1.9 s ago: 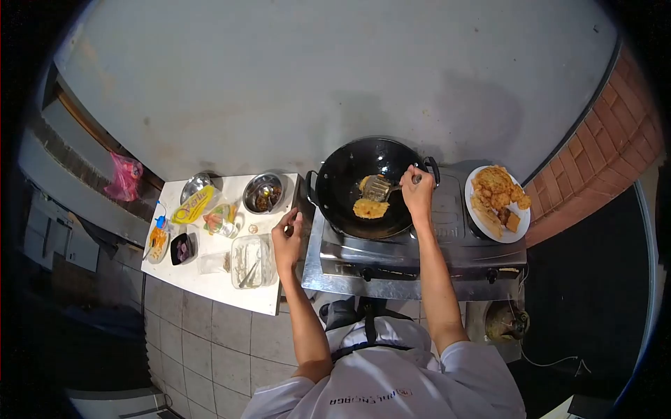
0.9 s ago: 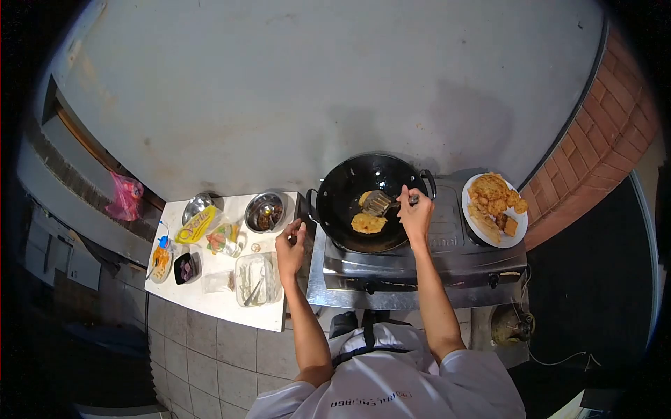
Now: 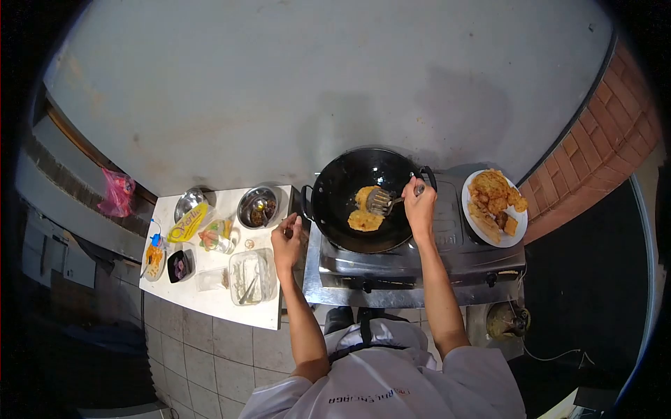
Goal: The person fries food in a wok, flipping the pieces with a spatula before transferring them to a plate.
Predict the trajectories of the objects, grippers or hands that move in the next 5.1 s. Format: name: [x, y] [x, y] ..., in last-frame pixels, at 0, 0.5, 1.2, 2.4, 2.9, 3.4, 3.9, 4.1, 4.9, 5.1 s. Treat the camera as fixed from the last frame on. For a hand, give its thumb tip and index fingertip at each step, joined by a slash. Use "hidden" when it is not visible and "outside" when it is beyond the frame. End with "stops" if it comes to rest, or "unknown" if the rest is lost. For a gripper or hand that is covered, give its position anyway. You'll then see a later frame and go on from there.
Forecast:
slotted metal spatula: [390, 202] [390, 203] [385, 219] [385, 209] [387, 202] [388, 204] [388, 203] [387, 207] [356, 246] [353, 235]
left hand: [301, 219]/[298, 214] [301, 193]/[295, 196] [301, 198]/[296, 196] [302, 196]/[298, 194] [303, 196]/[297, 195] [302, 196]/[296, 195] [301, 195]/[297, 196] [302, 195]/[297, 195] [279, 266]/[282, 259] [283, 261]/[285, 255]
right hand: [412, 178]/[409, 192] [411, 181]/[409, 193] [418, 195]/[410, 211] [406, 191]/[404, 205] [402, 188]/[407, 200] [401, 189]/[407, 202] [397, 192]/[393, 203] [402, 197]/[395, 206] [387, 259]/[374, 256] [391, 252]/[377, 248]

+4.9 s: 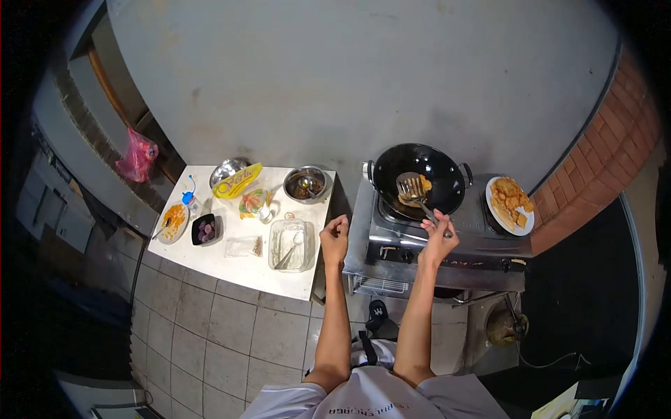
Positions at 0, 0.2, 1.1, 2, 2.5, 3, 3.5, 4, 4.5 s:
slotted metal spatula: [421, 203] [422, 193] [450, 180] [440, 189] [434, 192] stops
left hand: [347, 219]/[347, 216] [353, 214]/[352, 211] [366, 168]/[356, 166] [365, 171]/[358, 170] [366, 171]/[359, 171] [364, 173]/[358, 173] stops
right hand: [446, 214]/[435, 213] [451, 207]/[438, 206] [470, 175]/[463, 181] [456, 179]/[451, 188] [450, 182]/[446, 191] [449, 182]/[445, 189] [450, 185]/[445, 193] [451, 183]/[446, 191] [452, 179]/[446, 189]

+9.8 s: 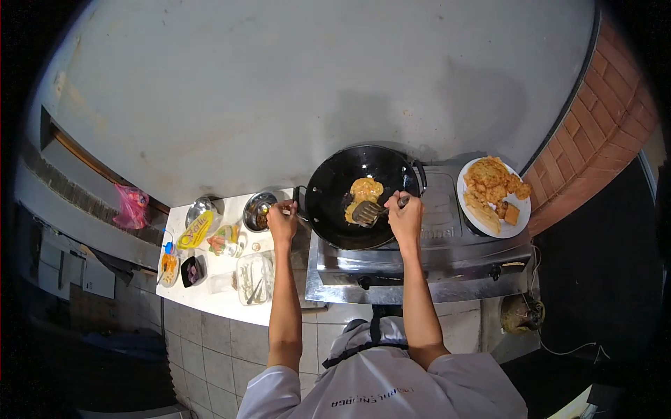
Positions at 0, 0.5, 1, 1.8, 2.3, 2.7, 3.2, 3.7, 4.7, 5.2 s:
slotted metal spatula: [379, 212] [375, 211] [373, 211] [366, 212] [365, 212] [366, 212] stops
right hand: [394, 193]/[393, 205] [390, 194]/[390, 205] [389, 194]/[388, 204] [380, 200]/[379, 211] [381, 198]/[380, 208] [384, 197]/[382, 208] [390, 198]/[386, 208] stops

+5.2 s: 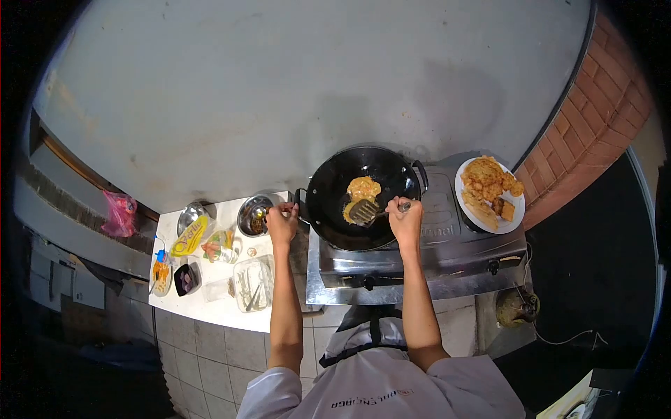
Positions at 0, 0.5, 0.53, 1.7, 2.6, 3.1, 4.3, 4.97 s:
slotted metal spatula: [375, 213] [375, 210] [376, 210] [367, 223] stops
right hand: [394, 199]/[394, 210] [395, 199]/[389, 208] [396, 199]/[390, 208] [382, 213]/[381, 223] [383, 214]/[376, 224] [383, 211]/[378, 220] stops

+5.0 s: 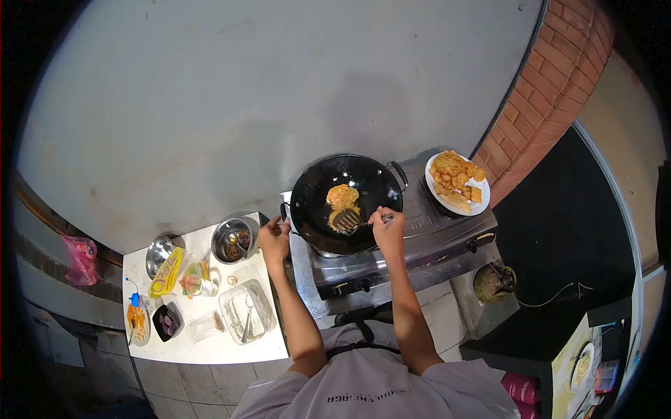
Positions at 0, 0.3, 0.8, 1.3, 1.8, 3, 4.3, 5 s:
slotted metal spatula: [360, 222] [360, 224] [360, 223] [360, 222] [359, 222] [359, 224] [358, 224] [369, 185]
right hand: [376, 209]/[372, 220] [377, 211]/[373, 222] [377, 211]/[374, 223] [377, 210]/[374, 221] [376, 210]/[372, 221] [378, 215]/[373, 224] [376, 214]/[371, 223] [374, 183]/[379, 186]

